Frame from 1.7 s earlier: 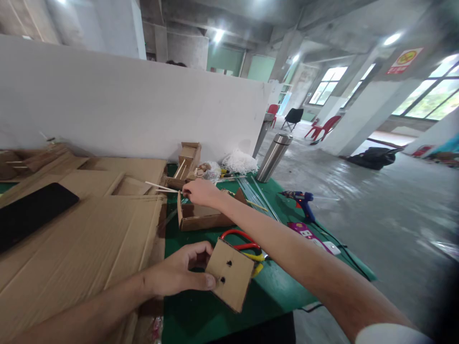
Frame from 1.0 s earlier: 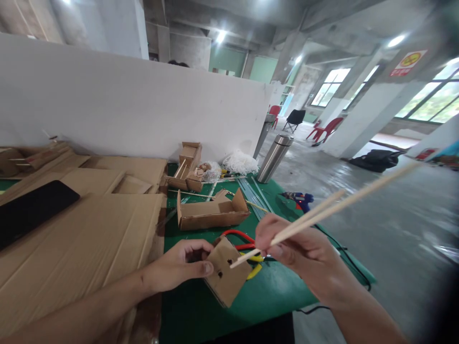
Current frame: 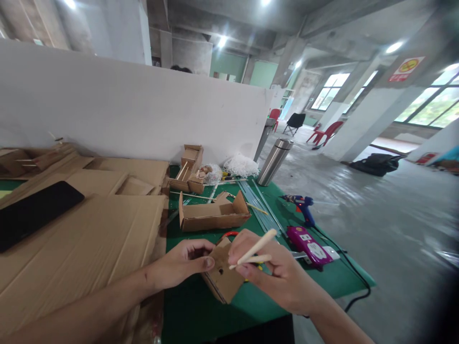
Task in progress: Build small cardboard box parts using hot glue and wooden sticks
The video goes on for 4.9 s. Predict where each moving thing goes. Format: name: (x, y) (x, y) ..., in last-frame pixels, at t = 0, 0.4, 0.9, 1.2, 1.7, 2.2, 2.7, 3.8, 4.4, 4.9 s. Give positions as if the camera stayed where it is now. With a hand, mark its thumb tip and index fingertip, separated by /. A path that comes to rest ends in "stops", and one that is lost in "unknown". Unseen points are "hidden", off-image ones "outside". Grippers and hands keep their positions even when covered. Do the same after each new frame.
small cardboard box with two holes: (222, 274) (222, 273) (221, 273) (222, 262) (217, 254) stops
thin wooden stick: (252, 250) (260, 247) (254, 259) (256, 288) (248, 303) (230, 298) (230, 297) (228, 295) (223, 299) (223, 301)
thin wooden stick: (255, 259) (262, 267) (264, 268) (261, 286) (235, 276) (236, 282) (235, 283) (235, 288) (237, 297) (237, 297)
left hand: (221, 263)/(223, 262) (221, 262)/(221, 262) (220, 263)/(221, 264) (219, 263)/(218, 255) (214, 274)/(213, 233) stops
right hand: (239, 267)/(231, 268) (237, 265)/(229, 268) (229, 271)/(223, 274) (238, 284)/(232, 270) (240, 301)/(236, 296) (235, 313)/(235, 307) (237, 306)/(235, 308) (238, 302)/(228, 297) (228, 303)/(249, 282) (226, 303)/(247, 286)

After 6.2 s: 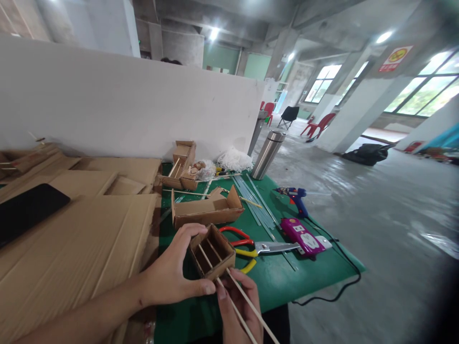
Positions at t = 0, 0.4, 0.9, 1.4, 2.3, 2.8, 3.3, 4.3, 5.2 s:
small cardboard box with two holes: (212, 253) (221, 252) (225, 265) (224, 262) (233, 255) (228, 253) (224, 258) (207, 264) (206, 269)
thin wooden stick: (227, 294) (252, 276) (250, 273) (246, 270) (238, 257) (236, 256) (238, 254) (221, 249) (216, 256)
thin wooden stick: (238, 287) (254, 263) (251, 255) (250, 253) (237, 244) (234, 243) (232, 241) (211, 239) (204, 248)
left hand: (213, 286)/(207, 231) (201, 244)/(205, 230) (206, 242)/(200, 251) (203, 243)/(198, 251) (200, 244)/(207, 240) (206, 243)/(202, 243) (212, 281)/(202, 264) (188, 237)/(196, 238) (206, 283)/(209, 229)
right hand: (225, 287)/(232, 275) (259, 257)/(252, 256) (257, 251)/(252, 247) (262, 251)/(251, 247) (274, 243)/(260, 241) (272, 244)/(258, 240) (260, 218)/(245, 228) (206, 224)/(208, 244) (199, 228)/(215, 251)

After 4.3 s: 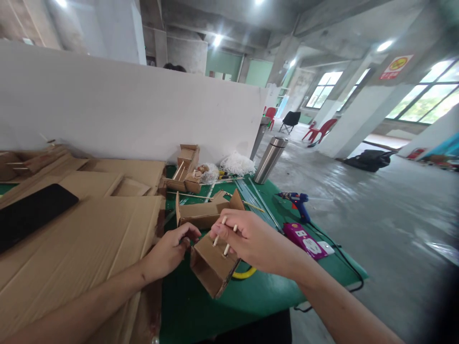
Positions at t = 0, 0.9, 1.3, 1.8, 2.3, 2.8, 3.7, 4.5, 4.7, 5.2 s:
small cardboard box with two holes: (214, 265) (212, 269) (212, 268) (212, 260) (207, 254) (207, 256) (209, 261) (215, 269) (214, 276) (212, 287)
thin wooden stick: (227, 250) (223, 257) (221, 255) (223, 237) (217, 236) (216, 237) (220, 243) (222, 248) (222, 252) (222, 260)
thin wooden stick: (217, 240) (211, 249) (207, 250) (207, 229) (199, 230) (198, 231) (200, 236) (205, 239) (205, 245) (205, 252)
left hand: (192, 238)/(200, 240) (211, 283)/(214, 231) (205, 287)/(209, 241) (203, 265)/(206, 220) (198, 255)/(203, 211) (197, 256)/(202, 213) (200, 263)/(208, 223) (196, 256)/(212, 224) stops
right hand: (213, 226)/(214, 245) (206, 230)/(221, 251) (196, 236)/(205, 257) (197, 236)/(184, 212) (226, 228)/(211, 218) (220, 231)/(211, 226) (222, 237)/(223, 244) (226, 238)/(234, 247) stops

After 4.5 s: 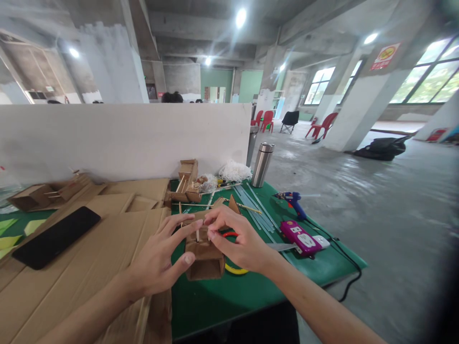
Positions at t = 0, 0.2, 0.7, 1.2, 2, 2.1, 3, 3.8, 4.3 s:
small cardboard box with two holes: (204, 256) (205, 262) (203, 270) (203, 270) (203, 270) (203, 270) (205, 247) stops
thin wooden stick: (209, 241) (210, 243) (210, 249) (210, 250) (211, 246) (211, 246) (211, 246) (209, 251) (209, 252)
thin wooden stick: (198, 236) (198, 241) (199, 246) (198, 247) (198, 246) (198, 246) (200, 234) (198, 252) (198, 252)
left hand: (192, 250)/(203, 225) (193, 250)/(203, 225) (193, 250)/(203, 226) (188, 242)/(202, 225) (191, 249)/(203, 226) (192, 249)/(203, 225) (200, 263)/(205, 226) (195, 258)/(203, 227) (195, 257)/(203, 225)
right hand: (212, 233)/(217, 238) (212, 233)/(217, 239) (211, 233)/(216, 238) (212, 233)/(218, 239) (214, 295)/(209, 234) (215, 288)/(209, 234) (217, 254)/(210, 217) (216, 251)/(208, 233) (217, 250)/(208, 233)

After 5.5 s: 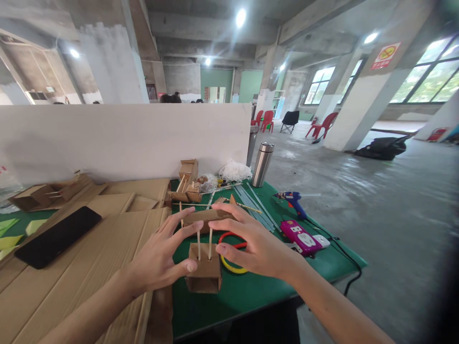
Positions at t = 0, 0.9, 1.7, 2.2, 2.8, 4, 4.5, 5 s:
small cardboard box with two holes: (204, 269) (202, 267) (200, 260) (199, 243) (198, 238) (200, 239) (199, 260) (199, 260)
thin wooden stick: (210, 246) (208, 251) (213, 255) (212, 237) hidden (209, 234) (208, 246) (210, 248)
thin wooden stick: (199, 246) (197, 249) (195, 248) (193, 234) hidden (195, 231) (193, 243) (197, 246)
left hand: (196, 263)/(203, 225) (197, 299)/(201, 224) (193, 288)/(199, 226) (188, 253)/(196, 226) (191, 250)/(198, 227) (191, 250)/(199, 228) (193, 260)/(200, 228) (197, 273)/(205, 229)
right hand: (217, 250)/(208, 230) (220, 295)/(202, 231) (223, 282)/(205, 232) (214, 255)/(203, 230) (212, 249)/(203, 232) (213, 251)/(203, 232) (211, 259)/(202, 231) (214, 262)/(204, 232)

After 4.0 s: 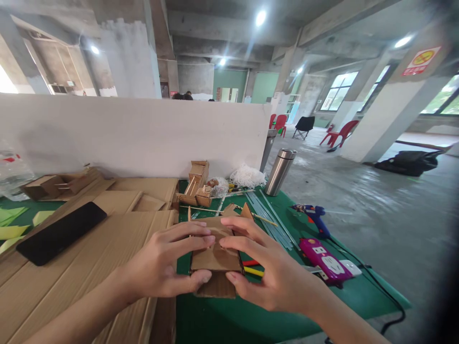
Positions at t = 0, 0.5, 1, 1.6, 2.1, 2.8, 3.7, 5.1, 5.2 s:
small cardboard box with two holes: (216, 258) (215, 285) (215, 285) (215, 283) (219, 262) (219, 273) (216, 288) (218, 260) (218, 260)
thin wooden stick: (222, 247) (222, 263) (224, 264) (221, 263) (226, 249) (224, 252) (223, 269) stops
thin wooden stick: (211, 247) (209, 264) (211, 266) (211, 265) (212, 248) (212, 254) (212, 268) hidden hidden
left hand: (205, 271)/(217, 245) (208, 286)/(217, 245) (210, 299)/(222, 246) (204, 304)/(220, 244) (211, 270)/(219, 246) (217, 294)/(219, 246) (207, 315)/(222, 242) (215, 261)/(217, 247) (215, 261)/(217, 246)
right hand: (231, 274)/(221, 250) (229, 287)/(219, 249) (231, 288)/(221, 250) (234, 302)/(218, 243) (234, 273)/(223, 250) (229, 275)/(221, 247) (231, 315)/(224, 252) (231, 263)/(226, 253) (230, 263)/(226, 253)

